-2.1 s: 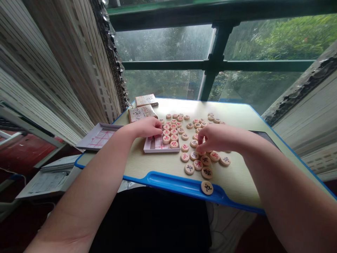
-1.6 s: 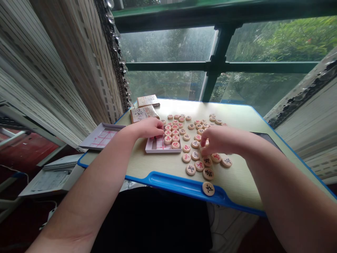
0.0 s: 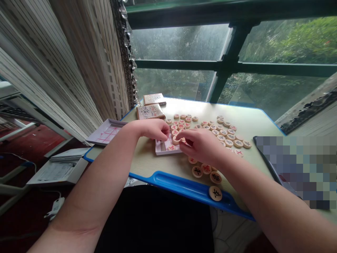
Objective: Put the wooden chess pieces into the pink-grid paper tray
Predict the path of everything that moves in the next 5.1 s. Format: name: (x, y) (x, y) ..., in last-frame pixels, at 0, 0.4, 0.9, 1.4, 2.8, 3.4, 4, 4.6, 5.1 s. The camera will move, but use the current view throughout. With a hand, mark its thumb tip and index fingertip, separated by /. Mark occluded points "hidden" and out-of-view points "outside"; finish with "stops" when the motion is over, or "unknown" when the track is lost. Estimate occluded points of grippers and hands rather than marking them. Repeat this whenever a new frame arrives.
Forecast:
wooden chess piece with red character: (206, 169) (206, 169) (206, 169) (206, 169) (208, 166) (186, 144) (180, 144) (178, 146) (177, 145)
left hand: (164, 141)/(166, 140) (168, 149)/(164, 141) (170, 149)/(164, 141) (171, 148)/(164, 141) (175, 150)/(166, 141) stops
right hand: (181, 143)/(177, 143) (191, 131)/(189, 132) (185, 140)/(183, 136) (194, 141)/(197, 143) (212, 171)/(210, 167) (185, 150)/(182, 142) (180, 151)/(178, 145) (184, 149)/(178, 145) (188, 149)/(180, 147)

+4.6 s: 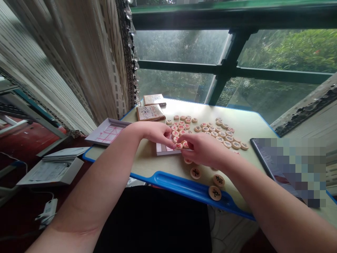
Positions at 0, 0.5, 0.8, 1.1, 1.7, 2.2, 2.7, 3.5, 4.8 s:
left hand: (176, 148)/(165, 141) (176, 148)/(165, 141) (174, 149)/(165, 142) (174, 148)/(165, 141) (174, 145)/(164, 139) (168, 145)/(163, 138) (166, 138)/(163, 133) (170, 137)/(165, 135) (170, 135)/(168, 137)
right hand: (185, 150)/(178, 145) (189, 150)/(181, 148) (189, 149)/(179, 146) (190, 149)/(180, 146) (197, 132)/(188, 130) (200, 128)/(195, 132) (203, 127)/(204, 124) (191, 172)/(188, 153) (200, 129)/(194, 126)

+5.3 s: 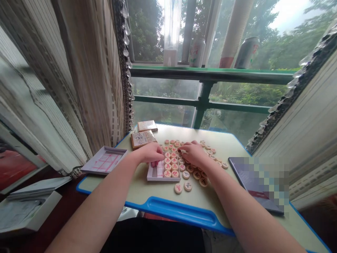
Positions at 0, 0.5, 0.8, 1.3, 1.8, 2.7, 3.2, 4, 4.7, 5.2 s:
wooden chess piece with black character: (182, 150) (185, 149) (175, 150) (171, 153) (171, 154) (159, 148) (157, 148) (156, 155) hidden hidden
left hand: (160, 159)/(158, 161) (162, 159)/(160, 162) (166, 152)/(163, 155) (168, 153)/(169, 153) (171, 154)/(170, 154) (158, 152)/(155, 155) (156, 153)/(151, 156) (162, 162)/(158, 159) (158, 153)/(154, 154) (158, 157)/(155, 155)
right hand: (184, 153)/(178, 149) (184, 152)/(183, 149) (176, 153)/(175, 148) (171, 156)/(170, 152) (172, 156)/(170, 152) (208, 141)/(202, 141) (199, 145)/(194, 147) (196, 145)/(192, 149) (191, 148)/(187, 150) (181, 155)/(178, 156)

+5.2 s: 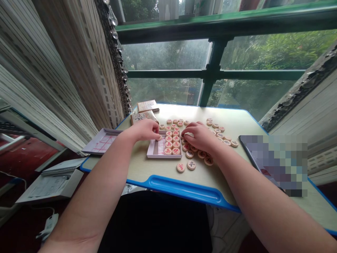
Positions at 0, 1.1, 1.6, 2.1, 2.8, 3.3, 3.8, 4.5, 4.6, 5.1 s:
wooden chess piece with black character: hidden (156, 134) (156, 133) (157, 137) (155, 145) stops
wooden chess piece with black character: (185, 137) (187, 134) (187, 134) (187, 134) (185, 128) (173, 133) (161, 126) (159, 134) stops
left hand: (159, 137)/(157, 136) (159, 140)/(160, 136) (160, 141)/(159, 136) (158, 141)/(158, 137) (165, 133)/(160, 135) (173, 130)/(169, 133) (162, 124)/(160, 127) (160, 135)/(159, 136) (160, 135)/(158, 136) (162, 139)/(159, 136)
right hand: (185, 134)/(181, 135) (186, 133)/(186, 131) (186, 134)/(186, 132) (186, 134)/(187, 133) (182, 130)/(183, 127) (171, 137)/(172, 130) (189, 122)/(183, 116) (187, 126)/(184, 127) stops

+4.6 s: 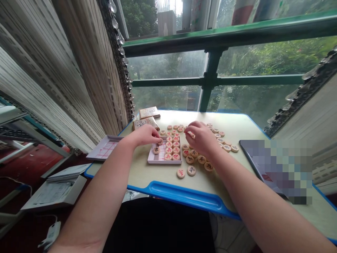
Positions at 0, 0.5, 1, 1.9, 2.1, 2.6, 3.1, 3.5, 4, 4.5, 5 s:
left hand: (161, 141)/(159, 142) (162, 145)/(160, 142) (162, 147)/(160, 143) (165, 145)/(162, 143) stops
right hand: (186, 132)/(183, 133) (186, 134)/(183, 135) (201, 131)/(198, 134) (204, 146)/(206, 145) (205, 143)/(205, 141) (202, 141)/(200, 141) (197, 142)/(201, 143) (217, 131)/(213, 131) (225, 141)/(223, 136) (232, 143)/(227, 137) (232, 139)/(226, 136)

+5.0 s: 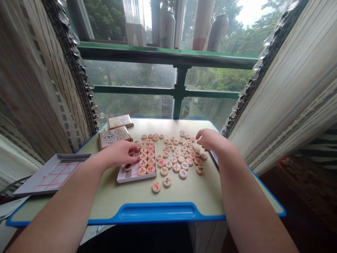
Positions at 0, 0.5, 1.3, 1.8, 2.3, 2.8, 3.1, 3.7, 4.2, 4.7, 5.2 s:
right hand: (200, 144)/(196, 141) (199, 141)/(193, 137) (190, 144)/(182, 139) (180, 140)/(178, 140) (184, 140)/(180, 137) (182, 138)/(181, 134) (170, 148)/(167, 144) (172, 155)/(170, 153) (173, 152)/(169, 152) (171, 155)/(170, 152) (175, 152)/(171, 150)

